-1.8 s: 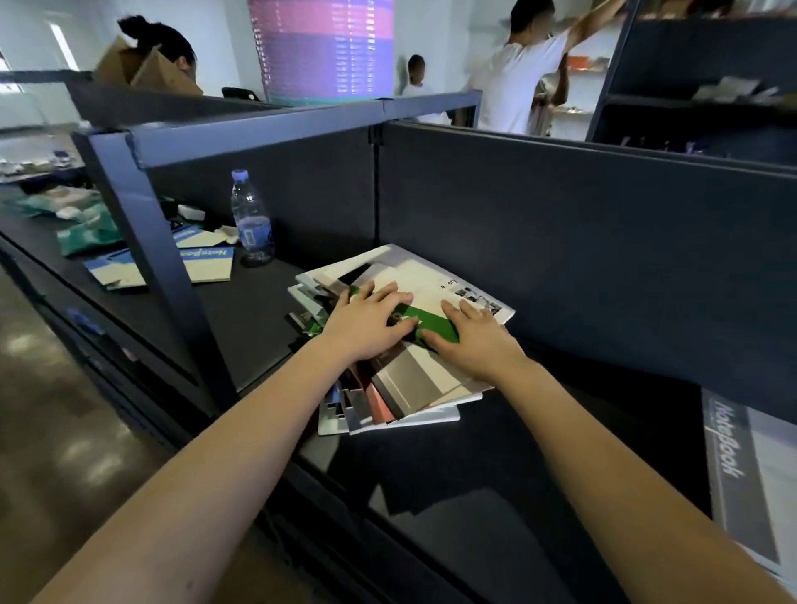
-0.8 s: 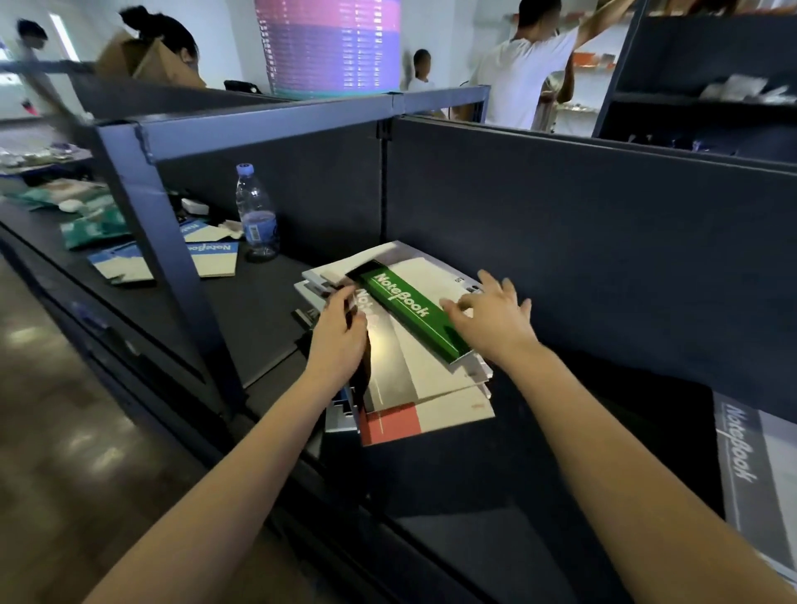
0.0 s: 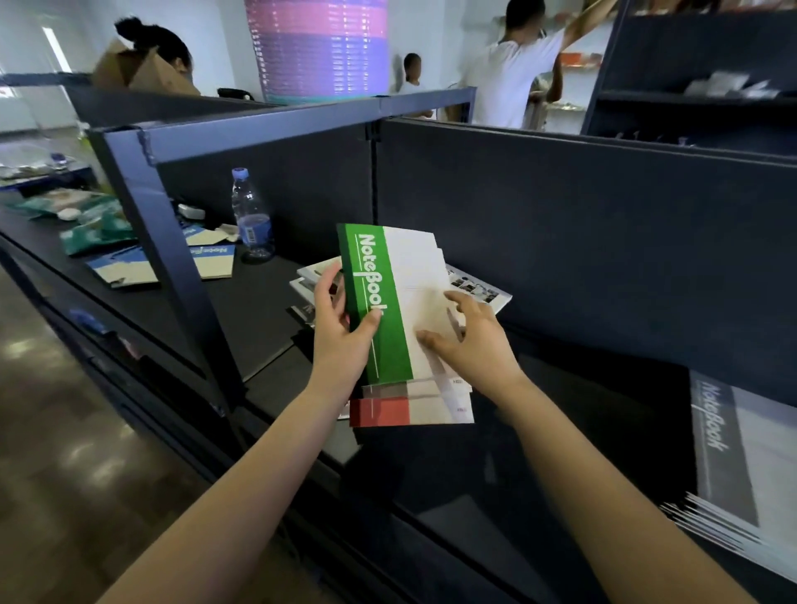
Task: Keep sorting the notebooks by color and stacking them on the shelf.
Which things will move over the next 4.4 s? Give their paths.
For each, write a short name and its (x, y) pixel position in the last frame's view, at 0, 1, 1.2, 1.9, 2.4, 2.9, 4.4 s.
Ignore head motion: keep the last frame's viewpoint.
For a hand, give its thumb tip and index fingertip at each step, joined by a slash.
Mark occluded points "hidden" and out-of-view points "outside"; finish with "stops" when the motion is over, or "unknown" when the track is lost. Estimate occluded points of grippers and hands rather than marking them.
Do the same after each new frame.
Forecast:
green-striped notebook: (396, 303) outside outside outside outside stops
gray-striped notebook: (411, 387) (768, 503) outside outside outside outside (743, 457)
red-striped notebook: (411, 410) outside outside outside outside outside outside
left hand: (378, 313)/(347, 266) (768, 442)/(754, 376) outside outside/(790, 399) outside outside outside
right hand: (417, 328)/(444, 289) outside outside outside outside outside outside

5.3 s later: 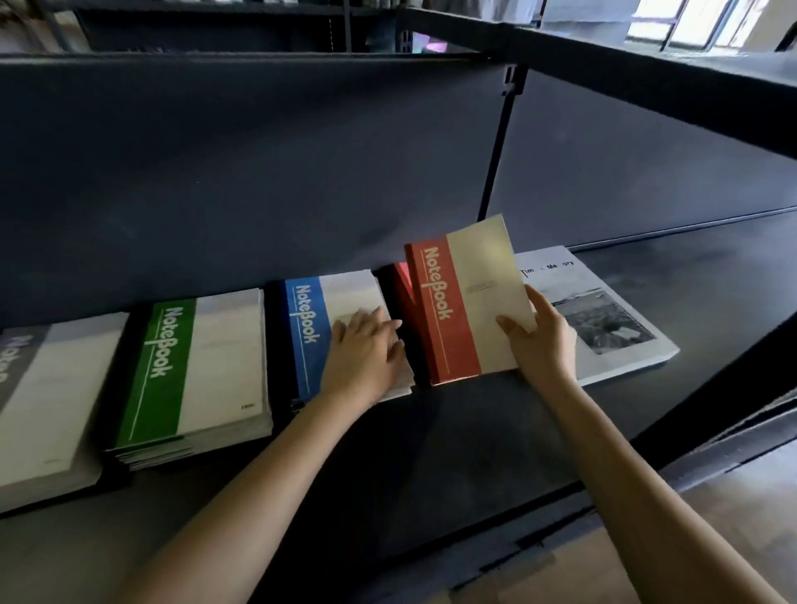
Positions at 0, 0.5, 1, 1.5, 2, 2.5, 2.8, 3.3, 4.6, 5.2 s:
left hand: (399, 336)/(398, 315) (403, 333)/(402, 315) (284, 315)/(297, 287) outside outside outside outside outside outside unknown
right hand: (501, 314)/(522, 282) (480, 302)/(477, 303) (347, 295)/(350, 265) outside outside outside outside outside outside outside

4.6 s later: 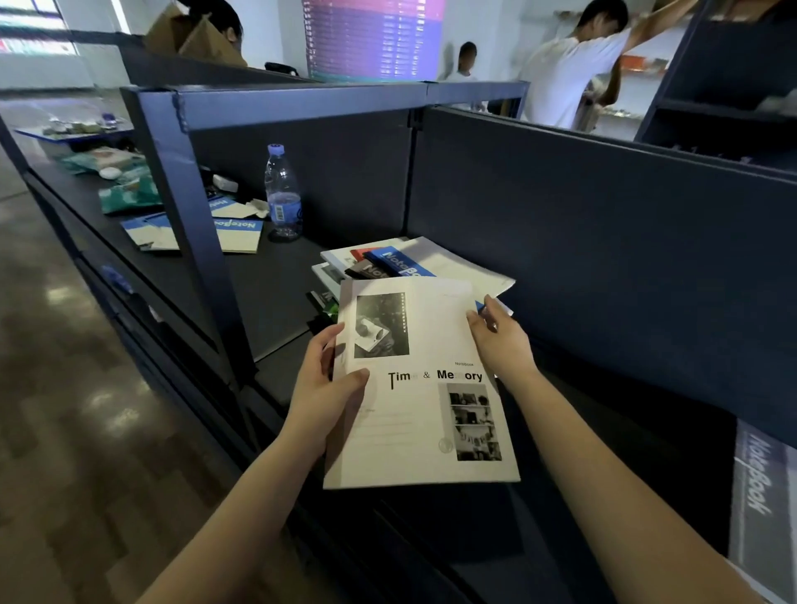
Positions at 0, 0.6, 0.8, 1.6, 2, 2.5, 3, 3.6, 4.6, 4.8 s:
white Time & Memory notebook: (418, 380) (418, 391) (419, 391) (394, 398) (354, 399) (352, 395) (354, 493) (405, 464) (377, 502) (408, 525)
blue-striped notebook: (442, 268) (489, 277) (491, 290) (490, 301) (447, 288) (449, 292) (339, 401) (318, 405) (265, 448) (310, 467)
green-striped notebook: hidden hidden hidden hidden hidden (413, 323) (413, 323) (422, 285) (346, 433) (408, 461)
left hand: (365, 369)/(346, 322) (365, 381)/(349, 335) (363, 379)/(347, 335) (337, 391)/(314, 350) (291, 395)/(266, 357) (288, 394)/(266, 357) (304, 386)/(271, 355) (293, 384)/(261, 356) (307, 395)/(267, 353) (337, 401)/(297, 353)
right hand: (471, 310)/(476, 302) (514, 315)/(533, 290) (525, 328)/(555, 296) (482, 340)/(490, 309) (441, 319)/(454, 309) (459, 309)/(460, 318) (324, 414)/(329, 390) (482, 311)/(480, 302) (403, 396)/(436, 341) (441, 400)/(489, 346)

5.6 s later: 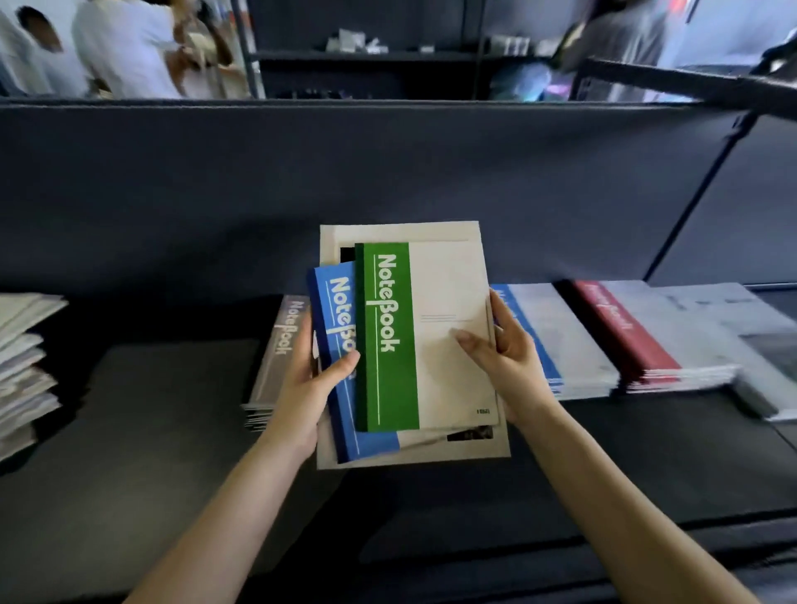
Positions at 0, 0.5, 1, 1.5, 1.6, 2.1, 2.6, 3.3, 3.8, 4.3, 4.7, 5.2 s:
white Time & Memory notebook: (417, 447) (514, 436) (382, 384) (462, 325) (482, 307) (593, 293) (516, 307) (455, 322) (556, 291) (756, 317) (788, 318) (784, 341)
blue-striped notebook: (342, 361) (409, 357) (275, 406) (333, 357) (351, 337) (486, 320) (527, 304) (531, 331) (521, 331) (512, 332) stops
green-striped notebook: (426, 336) (508, 321) (455, 320) (451, 334) stops
left hand: (356, 355)/(334, 301) (424, 355)/(386, 301) (263, 429)/(199, 375) (319, 387)/(265, 321) (341, 366)/(292, 299) (476, 321)/(435, 263) (509, 308)/(471, 253) (395, 335)/(358, 281) (492, 305)/(456, 246) (696, 312)/(671, 259) (734, 312)/(703, 269) (731, 311)/(749, 291)
right hand: (451, 332)/(469, 289) (543, 325)/(546, 293) (489, 314)/(479, 281) (439, 340)/(421, 331) (450, 342)/(445, 349) (554, 326)/(559, 282) (586, 312)/(583, 284) (582, 332)/(569, 293) (592, 289)/(576, 277) outside outside outside

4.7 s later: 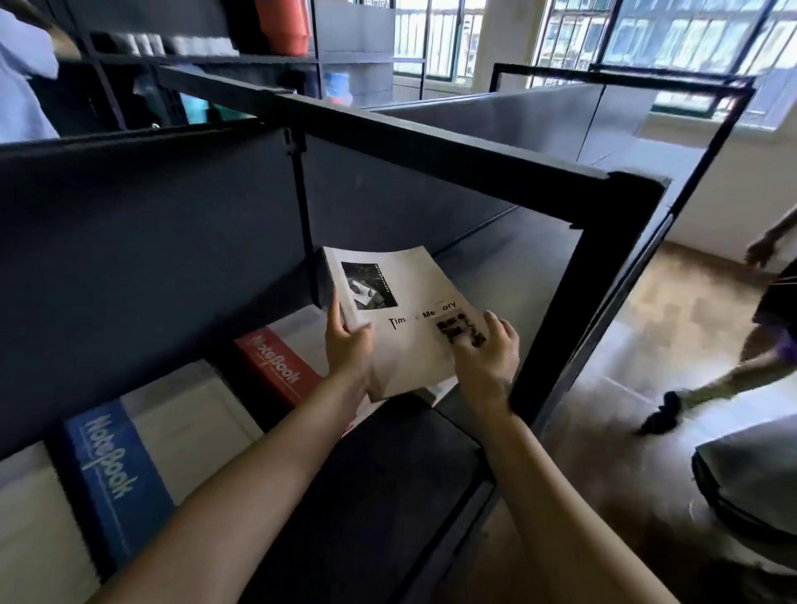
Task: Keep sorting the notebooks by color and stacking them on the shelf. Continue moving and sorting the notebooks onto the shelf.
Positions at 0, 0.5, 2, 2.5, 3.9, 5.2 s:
white Time & Memory notebook: (401, 319) (414, 338) (415, 323) (406, 323) stops
left hand: (370, 324)/(336, 289) (362, 329)/(372, 300) (379, 388)/(364, 341) (370, 391)/(359, 344) unknown
right hand: (471, 337)/(480, 312) (468, 364)/(492, 335) (407, 367)/(397, 349) (375, 370)/(361, 347) unknown

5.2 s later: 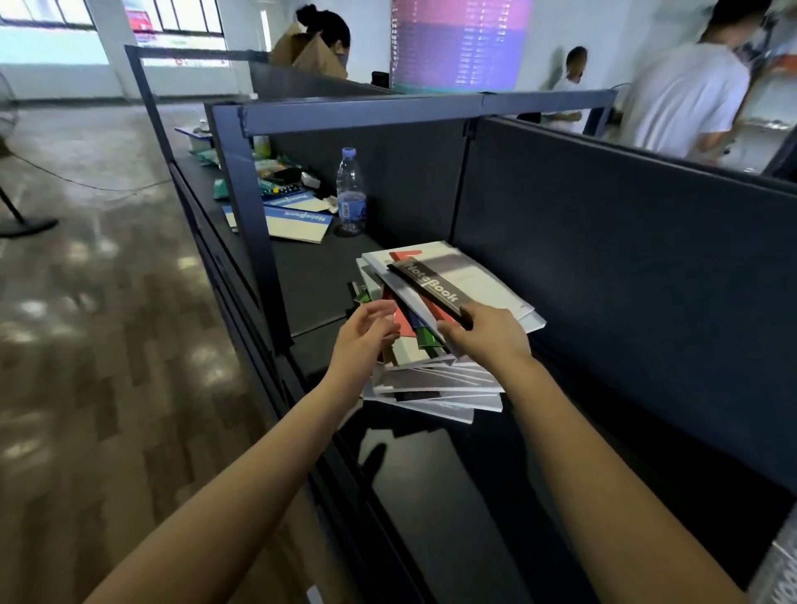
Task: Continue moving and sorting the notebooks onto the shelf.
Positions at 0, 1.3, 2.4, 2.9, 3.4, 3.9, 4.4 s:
gray-striped notebook: (461, 284) (421, 469) outside outside hidden hidden hidden
red-striped notebook: (436, 308) (442, 326) (714, 572) (695, 553) outside hidden hidden
left hand: (389, 316)/(398, 310) (401, 425)/(388, 358) (668, 566)/(641, 460) (636, 544)/(615, 444) outside unknown
right hand: (442, 320)/(456, 319) (455, 459)/(496, 405) outside outside outside unknown

